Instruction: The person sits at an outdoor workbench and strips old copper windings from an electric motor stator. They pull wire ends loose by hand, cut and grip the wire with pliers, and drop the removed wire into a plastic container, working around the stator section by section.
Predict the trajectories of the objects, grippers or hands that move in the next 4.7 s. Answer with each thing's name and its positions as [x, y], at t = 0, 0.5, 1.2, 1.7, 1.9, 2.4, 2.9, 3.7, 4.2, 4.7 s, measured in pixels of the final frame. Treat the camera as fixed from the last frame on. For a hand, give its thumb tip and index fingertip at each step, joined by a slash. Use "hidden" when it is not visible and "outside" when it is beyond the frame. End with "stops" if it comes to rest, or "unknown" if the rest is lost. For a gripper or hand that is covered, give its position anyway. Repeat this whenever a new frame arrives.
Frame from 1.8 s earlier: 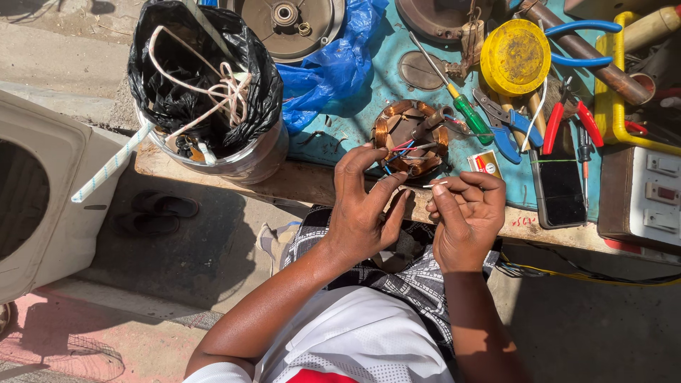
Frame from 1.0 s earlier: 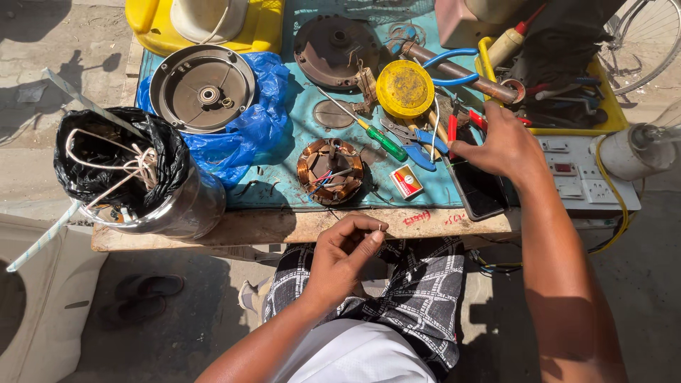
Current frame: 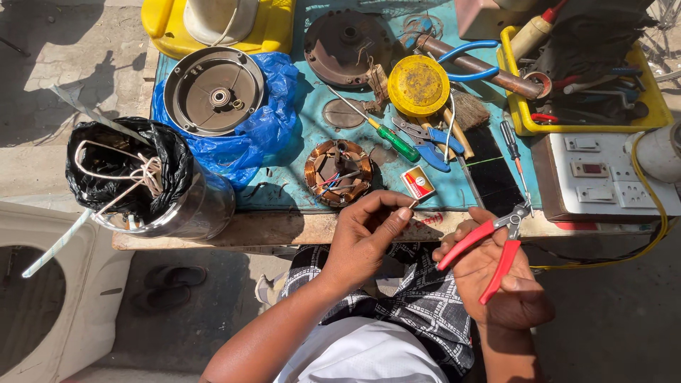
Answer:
red-handled cutting pliers: [494, 245] [446, 262] [444, 267] [446, 265] [490, 250] [483, 114] stops
tiny white sleeve piece: [412, 204] [432, 241] [428, 255] [435, 251] [416, 253] [378, 258] [353, 235] [354, 218] [335, 203] [338, 203]
left hand: [407, 214]/[412, 208] [420, 245]/[414, 242] [414, 260]/[419, 252] [419, 259]/[421, 251] [420, 250]/[418, 245] [375, 262]/[377, 260] [346, 240]/[333, 242] [309, 220]/[297, 202] [318, 213]/[313, 192] [319, 211]/[316, 191]
right hand: [514, 280]/[479, 222] [446, 275]/[438, 232] [443, 276]/[440, 248] [446, 269]/[443, 250] [465, 263]/[465, 234] [471, 121]/[496, 107] [359, 241]/[352, 223] [355, 224]/[355, 209] [344, 209]/[344, 198] [345, 208]/[359, 192]

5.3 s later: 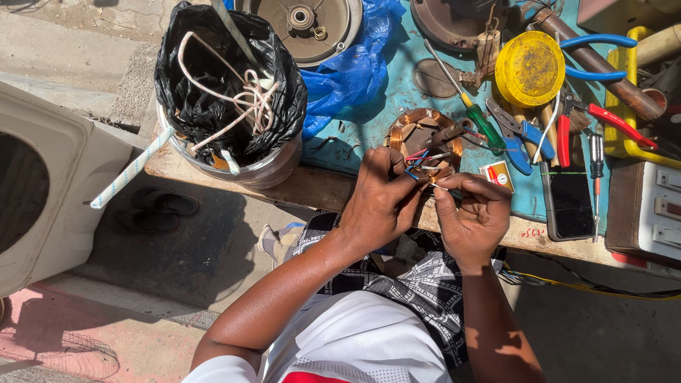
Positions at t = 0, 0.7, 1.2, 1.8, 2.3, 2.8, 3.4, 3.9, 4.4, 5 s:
left hand: [422, 192]/[429, 172] [421, 193]/[428, 170] [417, 193]/[423, 168] [415, 193]/[416, 169] [412, 194]/[418, 164] [412, 194]/[413, 170] [413, 194]/[417, 166] [410, 194]/[409, 170] stops
right hand: [440, 193]/[469, 182] [431, 185]/[450, 175] [428, 185]/[439, 170] [420, 187]/[429, 169] [423, 188]/[429, 168] [420, 187]/[426, 167] [419, 185]/[432, 167] [420, 193]/[439, 170] [423, 186]/[443, 165] [424, 189]/[444, 161]

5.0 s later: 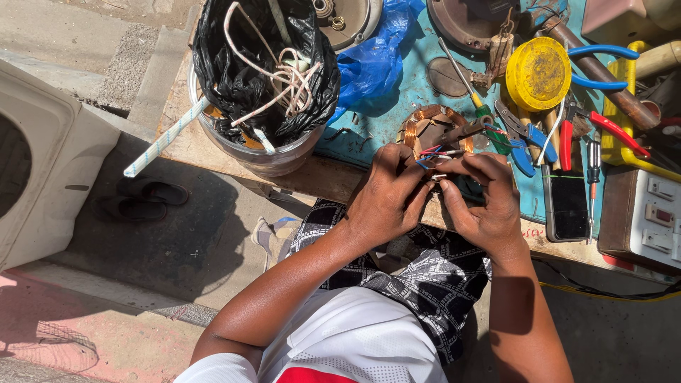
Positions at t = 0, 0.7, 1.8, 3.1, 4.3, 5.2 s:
left hand: [429, 187]/[431, 160] [431, 190]/[427, 166] [431, 189]/[428, 165] [430, 188]/[429, 163] [435, 190]/[434, 176] [435, 192]/[432, 182]
right hand: [442, 183]/[467, 155] [441, 180]/[455, 161] [440, 183]/[467, 149] [439, 181]/[470, 145] [445, 184]/[475, 155] [444, 187]/[475, 166]

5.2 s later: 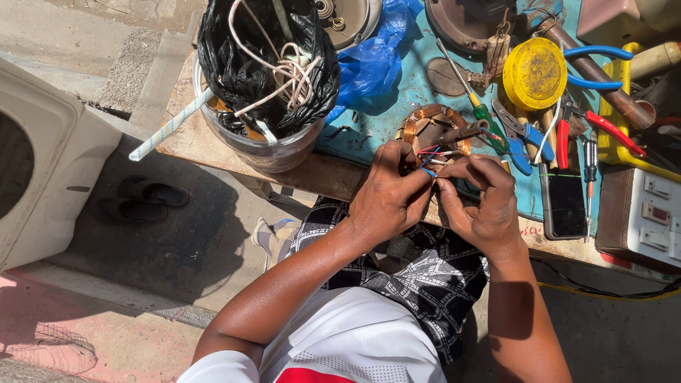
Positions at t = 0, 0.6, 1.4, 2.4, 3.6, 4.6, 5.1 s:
left hand: [432, 187]/[429, 177] [445, 188]/[446, 172] [433, 188]/[437, 160] [452, 173]/[448, 160] [451, 176]/[453, 158] [433, 216]/[433, 195] [463, 369]/[476, 307]
right hand: [441, 181]/[471, 160] [455, 178]/[483, 171] [457, 173]/[489, 156] [465, 168]/[494, 152] [462, 173]/[493, 153] [519, 216]/[563, 210] [517, 259]/[529, 249]

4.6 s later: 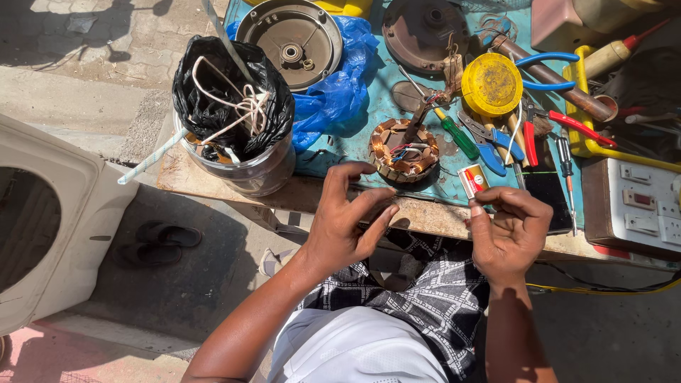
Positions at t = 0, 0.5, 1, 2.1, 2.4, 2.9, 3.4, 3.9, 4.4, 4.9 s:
long white insulation sleeve: [517, 128] [517, 128] [517, 128] [503, 268] [509, 278] [472, 269] [438, 265] [414, 250] [398, 237] [340, 72]
left hand: [391, 215]/[387, 195] [406, 338]/[423, 286] [369, 281]/[366, 265] [472, 223]/[475, 196] [467, 225]/[471, 215] [439, 252]/[443, 249] [439, 289]/[437, 283] [406, 268]/[407, 262] [329, 279]/[319, 263] [219, 181]/[200, 178]
right hand: [477, 209]/[509, 197] [485, 250]/[493, 239] [539, 182]/[536, 166] [574, 283]/[568, 268] [551, 292]/[554, 267] [647, 328]/[633, 291] [441, 277]/[440, 262] [414, 258]/[416, 251] [399, 253]/[402, 241] [317, 136]/[270, 119]

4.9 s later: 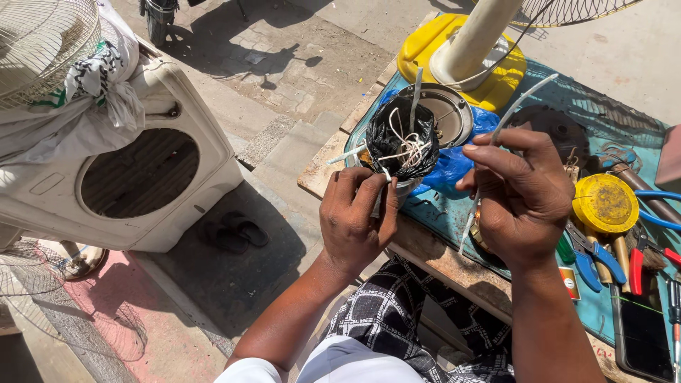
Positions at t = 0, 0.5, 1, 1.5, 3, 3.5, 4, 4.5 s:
long white insulation sleeve: [491, 144] [379, 159] [364, 132] [370, 135] [376, 128] [399, 134] [419, 110] [414, 130]
pale white sleeve strip: [386, 174] [353, 170] [361, 168] [343, 163] [351, 138] [356, 136] [375, 148] [380, 145]
left hand: [394, 182]/[385, 175] [347, 185]/[347, 181] [344, 186]/[338, 187] [328, 189]/[327, 186] [333, 163]/[334, 169] [342, 165]/[341, 169] [398, 172]/[378, 144] [398, 162]/[386, 137]
right hand: [482, 174]/[472, 151] [408, 153]/[378, 133] [398, 166]/[391, 163] [394, 157]/[389, 139] [374, 162]/[378, 151] [435, 112]/[430, 114] [469, 89]/[468, 84] [435, 127]/[432, 116]

